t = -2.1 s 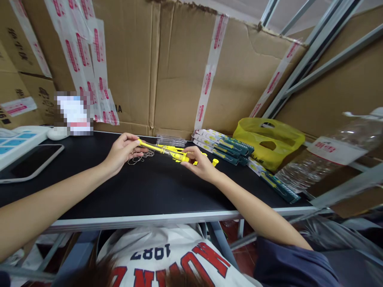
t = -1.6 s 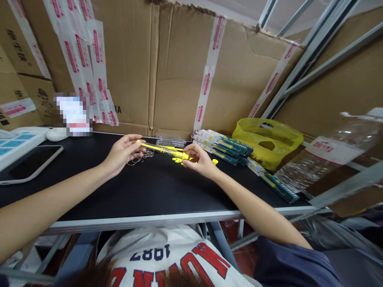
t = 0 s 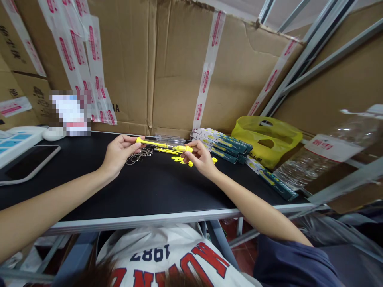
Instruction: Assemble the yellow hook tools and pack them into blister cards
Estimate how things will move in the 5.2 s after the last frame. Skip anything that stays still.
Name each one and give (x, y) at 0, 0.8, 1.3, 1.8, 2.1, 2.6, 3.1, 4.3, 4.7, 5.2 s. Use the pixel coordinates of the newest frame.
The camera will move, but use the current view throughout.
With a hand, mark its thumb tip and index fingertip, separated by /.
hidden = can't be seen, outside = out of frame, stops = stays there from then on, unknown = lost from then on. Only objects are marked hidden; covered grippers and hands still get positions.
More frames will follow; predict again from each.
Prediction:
yellow hook tool with clear tube: (164, 145) (163, 147) (164, 148) (163, 148) (162, 149) (164, 147) (164, 147) (164, 162) (165, 158) (164, 158)
left hand: (143, 144)/(137, 142) (141, 144)/(137, 141) (142, 147)/(138, 145) (142, 145)/(137, 144) (143, 144)/(139, 142) (144, 145)/(143, 139) (144, 145)/(142, 141) (162, 170)/(170, 152) (171, 161)/(179, 143) (170, 160)/(177, 142)
right hand: (186, 153)/(187, 148) (184, 154)/(185, 151) (180, 159)/(189, 153) (180, 159)/(188, 153) (182, 158)/(183, 152) (184, 155)/(187, 149) (185, 154)/(187, 150) (180, 162)/(182, 156) (179, 155)/(182, 148) (182, 148)/(182, 145)

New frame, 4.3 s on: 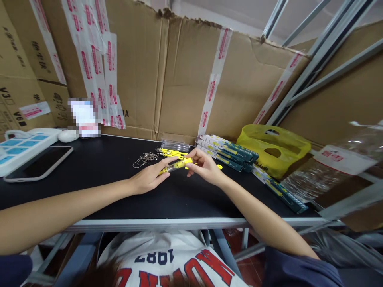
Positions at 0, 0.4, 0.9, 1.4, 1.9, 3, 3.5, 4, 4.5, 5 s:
yellow hook tool with clear tube: (171, 167) (172, 163) (171, 162) (171, 163) (170, 162) (166, 159) stops
left hand: (168, 174)/(177, 157) (177, 166)/(185, 149) (176, 164)/(183, 147) (175, 165)/(182, 147) (174, 165)/(182, 148) (171, 160)/(176, 141) stops
right hand: (187, 167)/(188, 161) (186, 160)/(189, 154) (189, 153)/(189, 150) (190, 152)/(187, 149) (188, 154)/(185, 149) (179, 144)/(177, 144) (182, 144)/(179, 142) (181, 145)/(183, 145) (180, 151)/(179, 147) (180, 151)/(180, 147)

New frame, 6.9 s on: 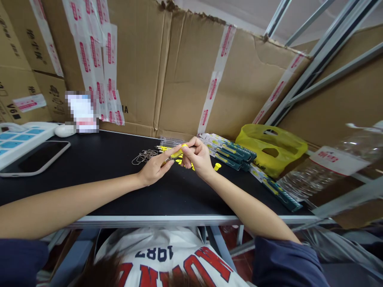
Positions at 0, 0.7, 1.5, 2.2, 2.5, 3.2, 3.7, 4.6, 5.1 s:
yellow hook tool with clear tube: (169, 159) (181, 143) (177, 148) (175, 147) (173, 148) (166, 149) (168, 151) (137, 128) (138, 128)
left hand: (172, 163)/(180, 145) (167, 153)/(169, 143) (170, 157)/(171, 150) (168, 155)/(170, 149) (166, 155)/(168, 147) (167, 152)/(170, 147) (168, 156)/(172, 149) (142, 123)/(144, 122) (143, 123)/(143, 121)
right hand: (183, 147)/(188, 149) (202, 130)/(201, 134) (195, 140)/(193, 139) (197, 137)/(194, 139) (195, 138)/(195, 140) (186, 138)/(186, 139) (186, 140)/(186, 142) (145, 156)/(141, 155) (143, 156)/(142, 157)

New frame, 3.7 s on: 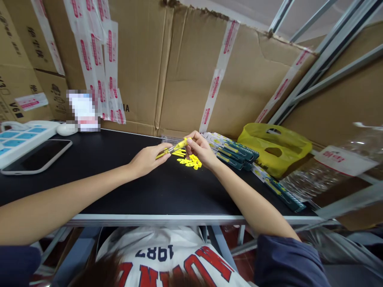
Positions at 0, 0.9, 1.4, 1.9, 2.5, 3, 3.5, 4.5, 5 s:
yellow hook tool with clear tube: (169, 150) (138, 127) (139, 127) (139, 135) (151, 165) (152, 173) (153, 176) (154, 172) (156, 173)
metal wire loop: hidden hidden hidden (158, 144) (179, 154) (179, 166) (177, 164) (180, 148) (183, 146)
left hand: (169, 155)/(173, 148) (142, 122)/(145, 121) (144, 121)/(144, 119) (146, 126)/(144, 127) (166, 158)/(167, 156) (171, 164)/(169, 166) (171, 166)/(169, 168) (170, 152)/(170, 158) (170, 151)/(173, 164)
right hand: (187, 139)/(188, 141) (146, 155)/(142, 154) (144, 155)/(143, 156) (159, 135)/(164, 136) (177, 154)/(184, 152) (173, 161)/(177, 158) (176, 158)/(171, 159) (172, 154)/(178, 146) (174, 152)/(178, 141)

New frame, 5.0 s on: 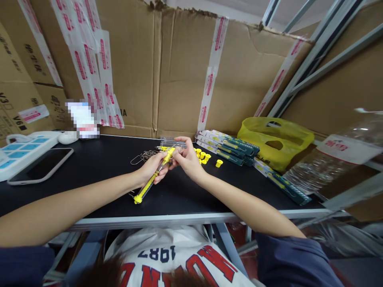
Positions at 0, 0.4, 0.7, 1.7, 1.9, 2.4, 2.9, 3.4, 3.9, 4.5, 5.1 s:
yellow hook tool with clear tube: (155, 175) (155, 174) (152, 173) (152, 170) (153, 160) (159, 161) (160, 161) (161, 167) (162, 166) (160, 161) (190, 151)
metal wire loop: (179, 147) (177, 147) (177, 145) (170, 141) (175, 138) (177, 147) (178, 156) (180, 166) (174, 169) hidden hidden
left hand: (167, 152)/(171, 165) (168, 152)/(170, 165) (168, 152)/(171, 166) (163, 150)/(172, 157) (164, 148)/(168, 145) (168, 158)/(169, 150) (170, 156)/(168, 152) (172, 159)/(174, 159) (170, 164)/(173, 160) (170, 164)/(168, 151) (178, 172)/(179, 166)
right hand: (170, 153)/(175, 142) (170, 155)/(173, 140) (171, 155)/(172, 137) (179, 147)/(176, 139) (186, 140)/(178, 139) (171, 158)/(173, 155) (173, 159)/(173, 154) (178, 160)/(173, 154) (177, 161)/(177, 157) (173, 161)/(170, 150) (197, 131)/(192, 130)

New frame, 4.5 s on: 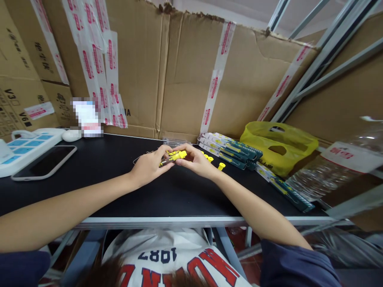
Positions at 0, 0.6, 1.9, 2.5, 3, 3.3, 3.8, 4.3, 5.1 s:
yellow hook tool with clear tube: (164, 162) (194, 153) (199, 150) (199, 151) (202, 149) (194, 151) (168, 162) (165, 166) (163, 159)
left hand: (173, 165)/(171, 152) (181, 173)/(182, 168) (182, 187)/(183, 177) (182, 186)/(181, 180) (181, 184)/(182, 179) (171, 171)/(176, 165) (175, 169)/(176, 151) (171, 169)/(174, 161) (172, 165)/(171, 153)
right hand: (177, 162)/(174, 151) (201, 133)/(196, 132) (211, 125)/(204, 126) (209, 126)/(203, 129) (213, 125)/(206, 128) (204, 130)/(197, 132) (176, 155)/(175, 155) (217, 140)/(220, 135) (225, 143)/(224, 138)

